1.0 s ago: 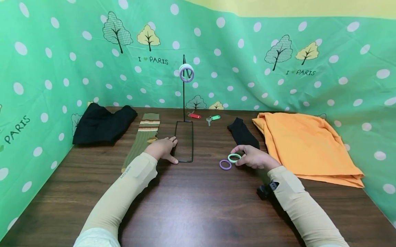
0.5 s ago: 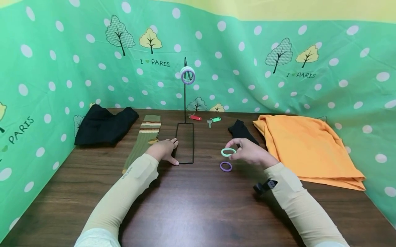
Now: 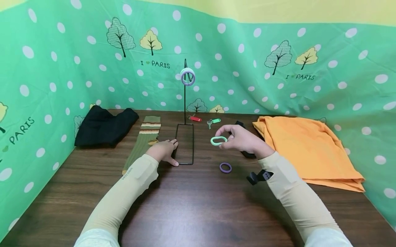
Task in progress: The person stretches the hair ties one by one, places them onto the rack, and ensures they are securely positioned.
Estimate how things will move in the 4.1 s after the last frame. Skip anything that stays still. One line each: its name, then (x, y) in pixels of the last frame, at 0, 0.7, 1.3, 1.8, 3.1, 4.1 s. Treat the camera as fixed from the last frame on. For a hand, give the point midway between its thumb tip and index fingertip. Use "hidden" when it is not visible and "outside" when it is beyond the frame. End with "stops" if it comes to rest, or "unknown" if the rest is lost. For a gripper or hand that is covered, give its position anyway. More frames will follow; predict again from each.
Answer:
mint green hair tie: (218, 141) (198, 102) (190, 81) stops
right hand: (225, 143) (205, 103) (196, 82) (197, 82) (209, 124) (221, 145)

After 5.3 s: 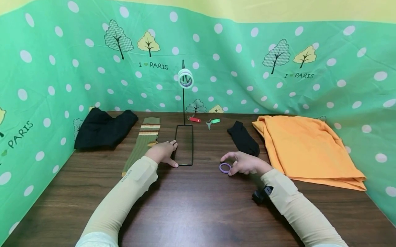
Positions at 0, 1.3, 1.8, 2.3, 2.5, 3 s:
purple hair tie: (225, 167) (215, 160) (209, 147) (202, 129) (197, 117) (188, 86)
right hand: (232, 169) (223, 162) (216, 149) (208, 131) (204, 118) (195, 88)

